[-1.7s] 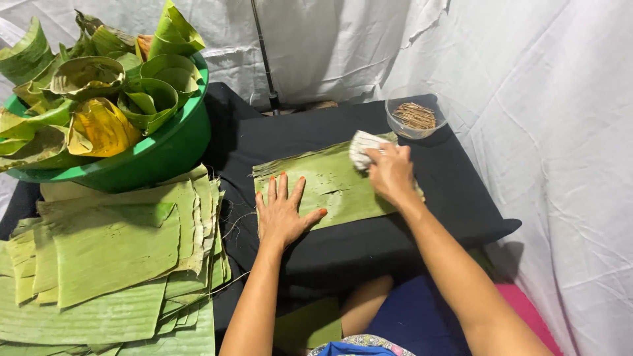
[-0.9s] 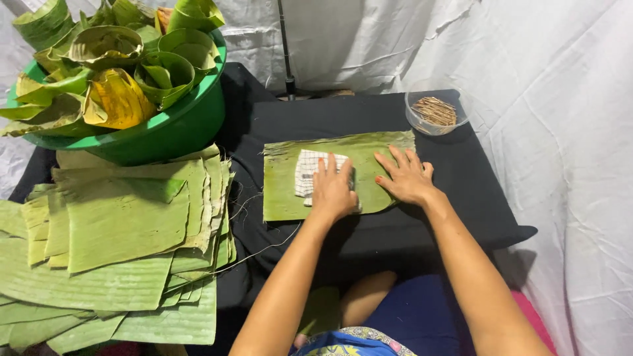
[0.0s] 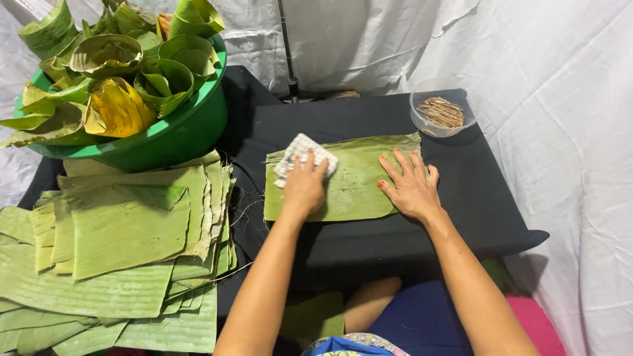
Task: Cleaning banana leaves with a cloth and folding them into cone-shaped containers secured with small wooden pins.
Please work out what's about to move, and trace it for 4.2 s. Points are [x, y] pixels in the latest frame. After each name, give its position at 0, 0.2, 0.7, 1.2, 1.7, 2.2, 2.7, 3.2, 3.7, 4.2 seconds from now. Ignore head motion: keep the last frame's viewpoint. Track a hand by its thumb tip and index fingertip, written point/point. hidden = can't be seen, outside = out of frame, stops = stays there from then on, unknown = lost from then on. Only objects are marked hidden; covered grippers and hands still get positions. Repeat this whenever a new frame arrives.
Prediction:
white checkered cloth: [304, 160] [293, 159] [289, 177] [294, 179] [326, 191] [397, 166] [464, 197] [464, 197] [464, 197] [403, 157]
green banana leaf piece: [347, 178] [347, 178] [347, 178] [347, 178] [347, 178] [347, 178] [335, 170] [339, 190] stops
left hand: [316, 184]/[327, 161] [301, 174]/[310, 157] [298, 199]/[309, 179] [302, 206]/[315, 184] [295, 205]/[288, 181] [309, 230]/[290, 186] [283, 200]/[292, 192] [263, 168]/[259, 147] [328, 197]/[319, 173] [321, 191]/[318, 172]
right hand: [381, 181]/[381, 159] [381, 182]/[382, 160] [380, 181]/[382, 161] [380, 180]/[382, 159] [352, 173]/[351, 161] [414, 179]/[396, 163] [408, 201]/[405, 184] [410, 154]/[414, 149] [423, 160]/[424, 150] [431, 158]/[413, 146]

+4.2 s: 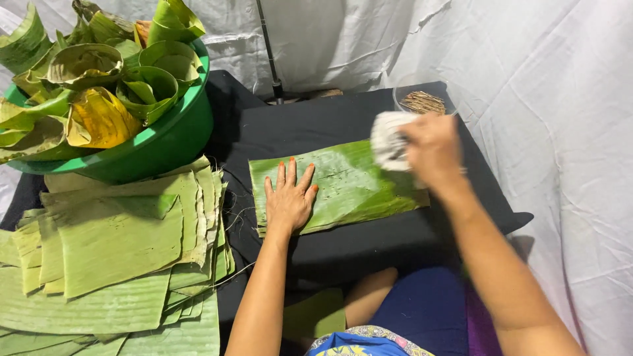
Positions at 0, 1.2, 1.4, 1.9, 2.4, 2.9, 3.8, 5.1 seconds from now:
white checkered cloth: [398, 141] [400, 170] [384, 189] [352, 192] [347, 187] [274, 174] [303, 180] [330, 177]
left hand: [317, 185]/[312, 167] [317, 184]/[311, 166] [317, 183]/[311, 165] [300, 176]/[298, 160] [381, 211]/[370, 172] [289, 196]/[288, 166] [313, 209]/[318, 180] [285, 196]/[278, 176]
right hand: [420, 145]/[402, 135] [399, 178]/[381, 162] [379, 198]/[362, 187] [380, 150]/[368, 140] [393, 171]/[391, 153] [393, 171]/[391, 151] [394, 171]/[393, 152] [327, 186]/[321, 166]

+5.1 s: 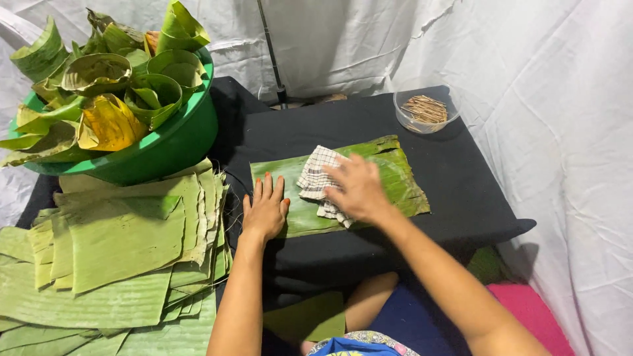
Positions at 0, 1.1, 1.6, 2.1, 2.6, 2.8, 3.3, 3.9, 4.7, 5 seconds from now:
white checkered cloth: [325, 181] [446, 163] stops
green banana leaf piece: [338, 188] [329, 185] [331, 183] [338, 185] [333, 188] [335, 184] [344, 189] [330, 194] [335, 206] [337, 205]
left hand: [286, 199]/[280, 179] [249, 154]/[250, 146] [254, 224]/[266, 222] [327, 186]/[317, 167] [297, 187]/[288, 171] [296, 188]/[287, 173] [316, 162]/[321, 128] [308, 147]/[314, 137] [328, 178]/[337, 158] [330, 181]/[338, 165]
right hand: [327, 190]/[322, 169] [384, 154]/[378, 146] [405, 186]/[404, 185] [340, 182]/[335, 161] [372, 176]/[372, 157] [382, 165]/[393, 141] [393, 150]/[387, 138] [394, 145]/[383, 140] [379, 175]/[372, 176] [348, 184]/[341, 165]

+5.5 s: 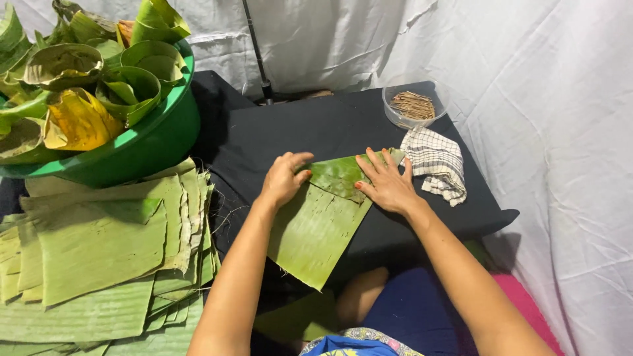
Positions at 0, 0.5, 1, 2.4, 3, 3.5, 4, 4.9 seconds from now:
green banana leaf piece: [326, 210] [329, 191] [333, 203] [343, 202] [345, 188] [347, 197] [351, 168] [327, 125]
left hand: [310, 174]/[314, 156] [296, 167]/[294, 163] [293, 182]/[299, 171] [285, 173]/[293, 166] [294, 185]/[295, 167] [325, 219]/[339, 194] [325, 225]/[337, 184] [321, 190]/[306, 151]
right hand: [357, 183]/[359, 160] [357, 174]/[378, 149] [365, 172]/[367, 160] [370, 172]/[358, 177] [382, 165]/[370, 155] [370, 146]/[345, 163] [354, 137]/[348, 134] [337, 118]/[329, 88]

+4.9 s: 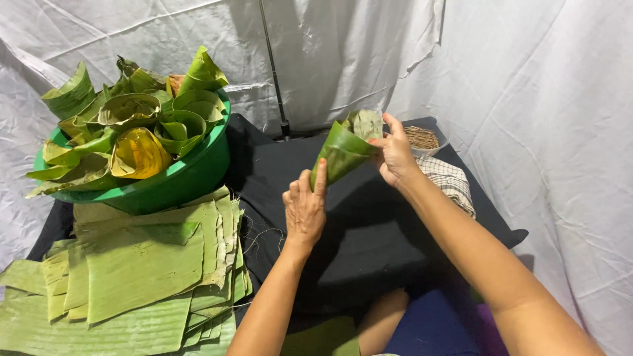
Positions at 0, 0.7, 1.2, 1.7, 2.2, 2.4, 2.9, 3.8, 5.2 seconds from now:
green banana leaf piece: [344, 151] [338, 165] [322, 174] [328, 174] [343, 170] [351, 166] [344, 158] [368, 126] [360, 129]
left hand: [340, 211]/[326, 176] [349, 185]/[339, 174] [354, 186]/[337, 187] [333, 176]/[312, 168] [352, 187]/[343, 180] [368, 200]/[349, 154] [356, 181]/[351, 168] [366, 124]/[362, 112] [364, 134]/[364, 122]
right hand: [353, 145]/[345, 120] [385, 123]/[363, 127] [368, 204]/[349, 182] [363, 195]/[347, 188] [360, 218]/[359, 175] [362, 205]/[365, 188] [365, 203]/[364, 186] [414, 123]/[413, 117] [420, 116]/[416, 112]

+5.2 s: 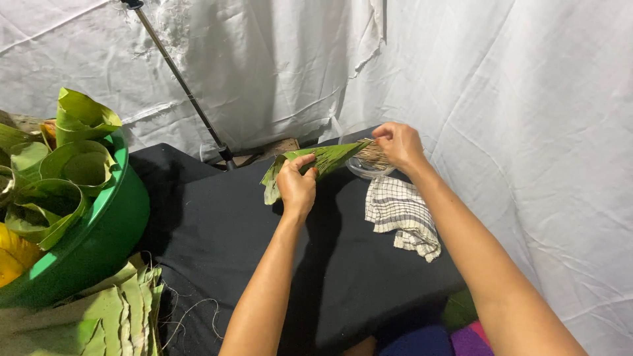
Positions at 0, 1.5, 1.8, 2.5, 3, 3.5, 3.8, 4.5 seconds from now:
green banana leaf piece: [310, 164] [279, 217] [277, 229] [264, 222] [306, 231] [293, 224] [282, 244] [268, 299]
small wooden pin: [373, 138] [300, 223] [295, 234] hidden hidden hidden hidden hidden
left hand: [315, 170]/[313, 155] [284, 219]/[285, 198] [277, 236]/[273, 209] [313, 257]/[318, 264] [315, 323]/[303, 332] [266, 330]/[216, 318] [280, 296]/[233, 234] [244, 330]/[229, 284]
right hand: [379, 141]/[374, 137] [301, 225]/[302, 221] [295, 234]/[296, 231] [305, 245]/[324, 220] [293, 262]/[296, 231] [286, 272]/[284, 239] [289, 271]/[281, 238] [278, 302]/[263, 283]

